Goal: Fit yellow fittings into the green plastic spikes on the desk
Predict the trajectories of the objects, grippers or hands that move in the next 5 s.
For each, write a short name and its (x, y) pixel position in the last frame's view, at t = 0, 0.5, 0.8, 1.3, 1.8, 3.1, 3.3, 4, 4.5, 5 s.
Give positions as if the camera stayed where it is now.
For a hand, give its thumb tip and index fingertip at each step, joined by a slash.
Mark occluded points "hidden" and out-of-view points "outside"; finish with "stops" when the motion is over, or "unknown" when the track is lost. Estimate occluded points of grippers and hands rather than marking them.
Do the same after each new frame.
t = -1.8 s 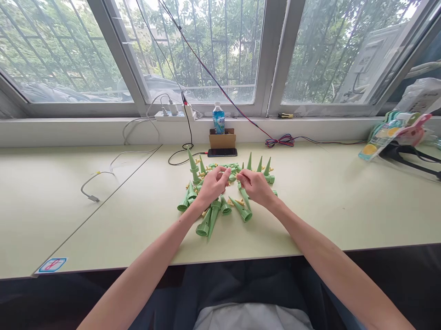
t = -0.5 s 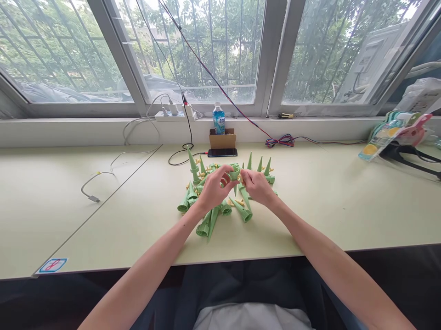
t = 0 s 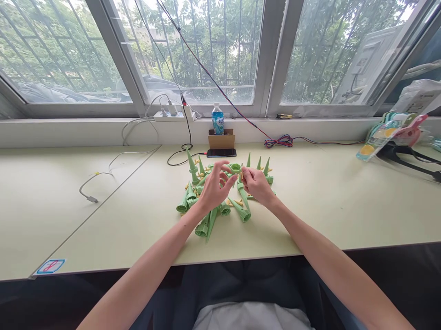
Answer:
left hand: (238, 176)/(231, 165) (230, 167)/(227, 191) (235, 175)/(229, 189) (238, 180)/(241, 177) (232, 171)/(231, 175) (239, 179)/(234, 183) (237, 176)/(234, 177) (234, 173)/(231, 192) (240, 185)/(233, 191) (238, 184)/(240, 182)

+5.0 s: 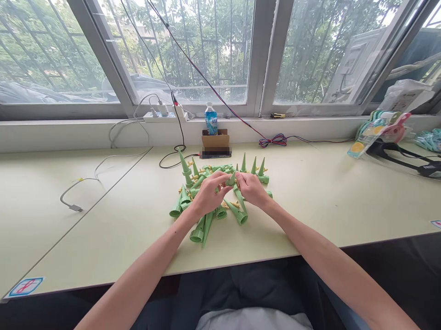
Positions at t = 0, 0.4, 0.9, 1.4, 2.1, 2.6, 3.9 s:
left hand: (233, 186)/(235, 184) (231, 179)/(228, 171) (231, 176)/(231, 180) (234, 182)/(227, 184) (233, 184)/(232, 173) (231, 180)/(231, 170) (232, 183)/(233, 174)

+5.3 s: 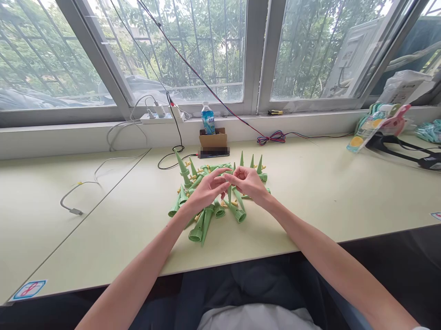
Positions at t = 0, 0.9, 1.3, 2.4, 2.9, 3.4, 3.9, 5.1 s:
green plastic watering spike: (229, 186) (227, 187) (227, 186) (225, 187) (226, 187) (226, 187) (226, 186) (219, 181)
left hand: (232, 184)/(233, 170) (232, 185)/(234, 172) (236, 191)/(234, 172) (234, 188)/(232, 176) (233, 189)/(232, 175) (233, 190)/(232, 174) (233, 190)/(232, 174) (227, 180)/(219, 171)
right hand: (225, 177)/(236, 182) (224, 179)/(236, 182) (224, 178)/(236, 182) (222, 180)/(235, 183) (222, 180)/(235, 184) (223, 179)/(235, 183) (222, 180)/(234, 183) (228, 188)/(233, 193)

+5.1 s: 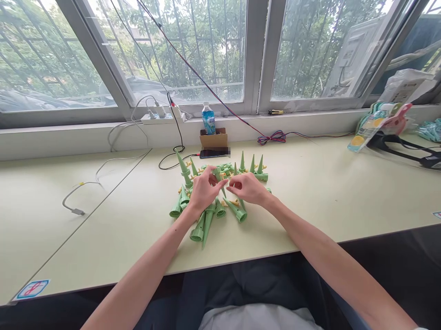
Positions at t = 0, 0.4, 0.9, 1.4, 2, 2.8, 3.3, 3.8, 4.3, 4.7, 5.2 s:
small yellow screw fitting: hidden hidden (243, 180) (243, 180) (243, 180) (242, 179) (240, 177) (237, 169) (234, 172) (230, 175) (230, 177)
right hand: (229, 188)/(233, 193) (234, 176)/(242, 187) (246, 176)/(247, 183) (245, 184)/(245, 189) (246, 184)/(244, 185) (246, 185)/(247, 186) (243, 181)/(244, 182) (238, 170)/(238, 176) (235, 174)/(235, 176) (233, 176)/(233, 176) (231, 177)/(233, 178)

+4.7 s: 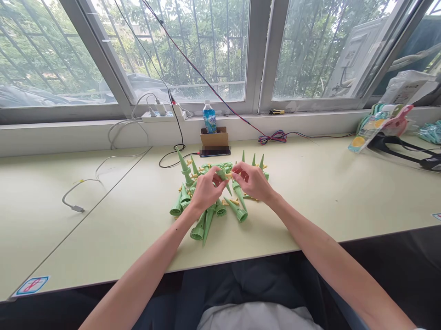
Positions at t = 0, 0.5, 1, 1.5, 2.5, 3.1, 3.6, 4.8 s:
right hand: (234, 175)/(233, 175) (231, 176)/(233, 177) (232, 176)/(233, 176) (232, 176)/(234, 179) (231, 177)/(236, 182) (232, 173)/(242, 183) (229, 177)/(236, 184) (228, 178)/(237, 184)

